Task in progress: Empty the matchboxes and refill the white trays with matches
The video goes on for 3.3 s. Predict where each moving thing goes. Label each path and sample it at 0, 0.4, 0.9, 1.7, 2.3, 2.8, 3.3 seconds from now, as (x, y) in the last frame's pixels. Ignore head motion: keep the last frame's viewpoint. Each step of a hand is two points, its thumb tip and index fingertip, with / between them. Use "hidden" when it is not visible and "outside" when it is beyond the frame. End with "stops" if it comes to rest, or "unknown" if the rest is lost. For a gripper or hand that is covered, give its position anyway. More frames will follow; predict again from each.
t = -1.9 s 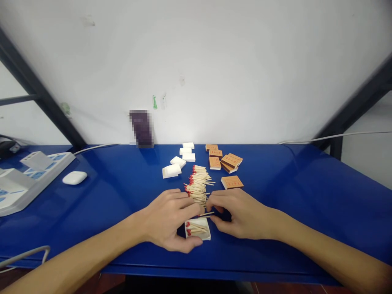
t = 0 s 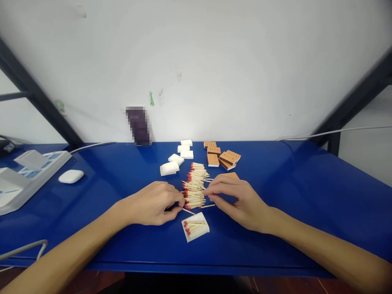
red-tipped match: (188, 212) (188, 212) (188, 212) (194, 207) (191, 224) hidden hidden
left hand: (177, 207)/(177, 213) (185, 211)/(183, 214) (186, 209)/(180, 211) (190, 198)/(188, 202) (187, 192)/(184, 196) (185, 200)/(181, 204) (187, 229)/(189, 211)
right hand: (212, 196)/(203, 197) (208, 219)/(191, 215) (201, 224)/(193, 224) (196, 204)/(198, 204) (195, 231)/(191, 229) (215, 206)/(218, 213) (218, 208)/(222, 214)

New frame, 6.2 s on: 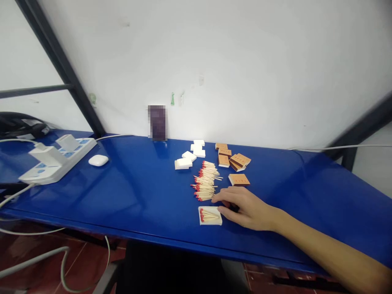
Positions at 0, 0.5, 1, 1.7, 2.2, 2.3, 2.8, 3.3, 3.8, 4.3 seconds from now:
right hand: (222, 208)/(216, 206) (221, 200)/(212, 203) (219, 201)/(210, 204) (219, 201)/(211, 203) (218, 201)/(215, 204) (218, 200)/(216, 205) (218, 205)/(214, 210) (217, 201)/(213, 204) (218, 200)/(214, 204) (218, 201)/(209, 201)

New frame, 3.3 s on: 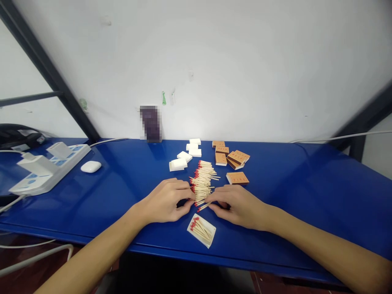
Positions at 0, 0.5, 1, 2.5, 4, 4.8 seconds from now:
left hand: (192, 200)/(195, 203) (188, 202)/(197, 204) (190, 204)/(199, 205) (190, 201)/(201, 202) (191, 183)/(196, 186) (191, 170)/(178, 179)
right hand: (211, 205)/(207, 208) (212, 204)/(208, 208) (211, 204)/(203, 205) (212, 205)/(201, 203) (210, 201)/(205, 201) (210, 190)/(209, 192)

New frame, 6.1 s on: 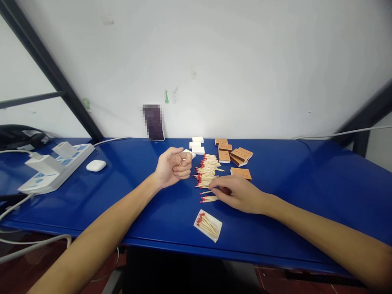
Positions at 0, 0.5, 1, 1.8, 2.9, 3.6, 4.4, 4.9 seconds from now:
left hand: (186, 151)/(182, 165) (205, 179)/(196, 176) (197, 180)/(186, 182) (196, 180)/(183, 184) (194, 187)/(194, 188) (193, 188)/(196, 187) (192, 188)/(194, 189) (193, 189)/(194, 190)

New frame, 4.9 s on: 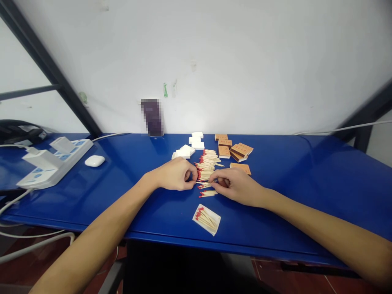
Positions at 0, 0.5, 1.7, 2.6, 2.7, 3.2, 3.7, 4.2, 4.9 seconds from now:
left hand: (192, 184)/(193, 185) (192, 184)/(193, 186) (195, 187)/(194, 188) (192, 189)/(204, 189) (192, 188)/(204, 189) (193, 188)/(207, 189) (194, 191)/(199, 191) (204, 203)/(201, 190) (204, 200)/(201, 192)
right hand: (213, 184)/(211, 185) (214, 185)/(213, 188) (216, 186)/(218, 190) (224, 190)/(216, 189) (224, 190)/(215, 189) (223, 189)/(214, 190) (224, 189)/(214, 190) (226, 200)/(215, 195) (224, 196)/(218, 193)

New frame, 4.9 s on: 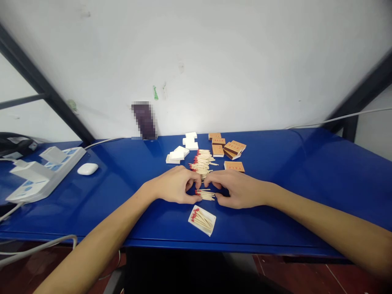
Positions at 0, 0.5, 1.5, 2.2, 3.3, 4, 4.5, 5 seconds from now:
right hand: (219, 196)/(213, 193) (219, 195)/(215, 194) (218, 193)/(215, 192) (216, 196)/(219, 196) (212, 190)/(214, 193) (211, 193)/(211, 194) (210, 190)/(213, 193) (207, 230)/(207, 219)

